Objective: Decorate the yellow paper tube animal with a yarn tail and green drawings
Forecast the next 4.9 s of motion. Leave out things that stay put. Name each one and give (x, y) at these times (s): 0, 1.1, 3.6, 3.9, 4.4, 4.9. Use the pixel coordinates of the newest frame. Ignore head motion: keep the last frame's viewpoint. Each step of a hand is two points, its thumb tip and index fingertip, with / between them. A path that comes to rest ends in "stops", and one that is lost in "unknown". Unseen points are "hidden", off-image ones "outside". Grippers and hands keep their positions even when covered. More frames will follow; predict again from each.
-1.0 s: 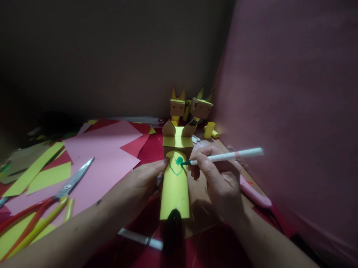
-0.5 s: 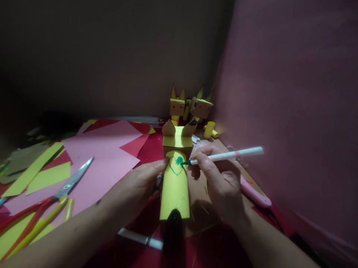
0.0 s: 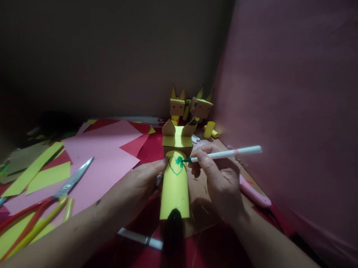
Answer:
white marker with green tip: (223, 155) (223, 158) (227, 159) (226, 160) (227, 160) (227, 163)
right hand: (198, 152)/(192, 164) (197, 154)/(192, 165) (202, 155)/(198, 169) (201, 157)/(198, 172) (202, 156)/(198, 171) (202, 161)/(197, 174)

